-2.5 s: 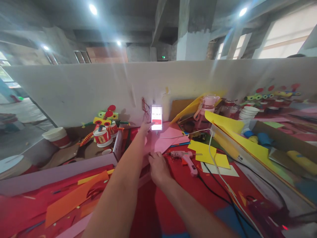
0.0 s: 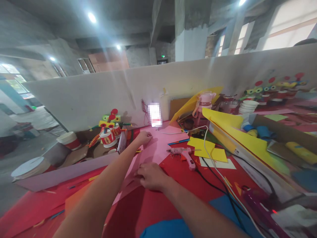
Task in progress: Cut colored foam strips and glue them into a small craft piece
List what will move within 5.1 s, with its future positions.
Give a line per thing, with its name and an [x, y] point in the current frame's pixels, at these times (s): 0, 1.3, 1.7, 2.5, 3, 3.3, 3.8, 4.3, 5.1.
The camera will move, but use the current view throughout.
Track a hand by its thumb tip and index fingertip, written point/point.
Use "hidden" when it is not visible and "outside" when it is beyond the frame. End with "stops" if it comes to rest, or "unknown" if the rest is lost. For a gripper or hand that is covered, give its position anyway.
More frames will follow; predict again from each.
pink foam sheet: [133, 183] [168, 184] [166, 185] [166, 187] [160, 187] [156, 193] [149, 211] [154, 207] [140, 147]
left hand: [152, 138]/[152, 139] [144, 209]/[145, 182] [142, 202]/[149, 196] [150, 211]/[153, 198] [143, 202]/[150, 201] [135, 197]/[138, 197] [134, 178]/[138, 178] [132, 187]/[132, 192] [129, 176]/[132, 177]
right hand: [135, 179]/[135, 178] [153, 198]/[149, 194] unknown

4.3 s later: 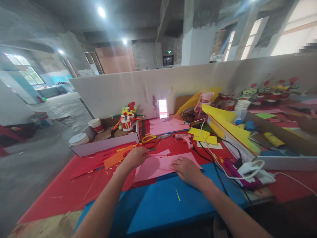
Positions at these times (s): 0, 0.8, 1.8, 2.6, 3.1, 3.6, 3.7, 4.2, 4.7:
pink foam sheet: [163, 166] [154, 128] [161, 133] stops
long pink foam strip: [154, 155] [141, 158] [149, 156] [152, 160] [149, 162] [158, 157] [160, 155] [161, 149] [173, 138]
thin pink foam offcut: hidden [159, 156] [158, 153] [158, 156] [141, 155] [121, 153] stops
left hand: [148, 154]/[148, 157] [145, 149]/[147, 150] [152, 157]/[149, 160] [152, 154]/[153, 153] [131, 147]/[131, 151] [149, 158]/[153, 159] [150, 156]/[153, 158] [155, 152]/[156, 153] [163, 156]/[161, 159]
right hand: [174, 171]/[169, 169] [163, 130]/[156, 125] [171, 153]/[164, 151] [165, 158]/[163, 159] [164, 160]/[164, 158] [167, 157]/[166, 157] [166, 158]/[166, 157] [167, 150]/[163, 148] [169, 144]/[166, 142]

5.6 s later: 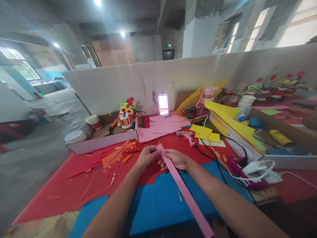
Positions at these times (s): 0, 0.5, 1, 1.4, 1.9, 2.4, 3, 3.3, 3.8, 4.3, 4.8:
long pink foam strip: [183, 189] [188, 186] [194, 187] [169, 154] [185, 157] [189, 157] stops
left hand: [162, 149]/[157, 154] [159, 148]/[159, 147] [160, 157]/[161, 156] [154, 148]/[152, 150] [156, 148]/[156, 149] [158, 148]/[156, 149] [158, 146]/[157, 146] [158, 146]/[157, 149] [158, 146]/[157, 149] [158, 146]/[158, 149] [156, 145]/[155, 147]
right hand: [160, 152]/[160, 157] [159, 152]/[162, 158] [160, 156]/[161, 161] [170, 152]/[168, 150] [156, 150]/[159, 149] [159, 149]/[162, 151] stops

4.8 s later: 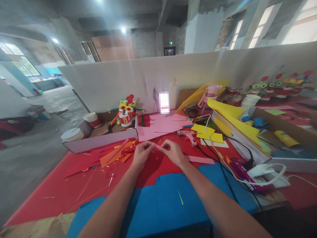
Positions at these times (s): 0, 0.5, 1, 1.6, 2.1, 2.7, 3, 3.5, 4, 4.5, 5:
long pink foam strip: [189, 159] [188, 158] [190, 158] [190, 158] [190, 159] [191, 159] [190, 159] [159, 148] stops
left hand: [156, 144]/[155, 147] [152, 142]/[151, 145] [154, 144]/[153, 147] [155, 144]/[154, 147] [154, 144]/[153, 147] [160, 148]/[158, 151] [155, 145]/[153, 148] [156, 145]/[154, 148] [154, 144]/[151, 148] [159, 147]/[157, 149] [148, 141]/[146, 145]
right hand: [159, 147]/[162, 149] [160, 146]/[163, 149] [158, 150]/[162, 150] [159, 147]/[165, 149] [158, 148]/[160, 152] [159, 148]/[158, 153] [158, 149]/[158, 154] [158, 148]/[156, 149] [158, 149]/[157, 152] stops

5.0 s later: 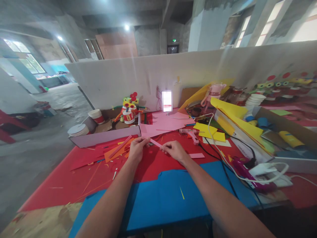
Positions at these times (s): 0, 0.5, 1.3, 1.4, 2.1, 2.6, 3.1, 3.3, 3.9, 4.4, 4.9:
long pink foam strip: [159, 145] [160, 143] [160, 143] [160, 143] [159, 144] [159, 143] [157, 143] [158, 143] [157, 142] [155, 141] [154, 140]
left hand: [151, 138]/[149, 142] [161, 142]/[159, 146] [157, 140]/[155, 145] [159, 141]/[157, 145] [158, 141]/[155, 145] [160, 142]/[158, 145] [158, 141]/[157, 144] [159, 141]/[157, 145] [161, 143]/[159, 146] [158, 140]/[155, 145] [158, 140]/[155, 144]

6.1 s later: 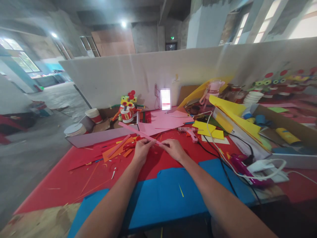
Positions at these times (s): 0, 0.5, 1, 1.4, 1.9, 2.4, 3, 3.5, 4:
long pink foam strip: [149, 138] [148, 136] [145, 135] [143, 135] [143, 136] [145, 135] [141, 135] stops

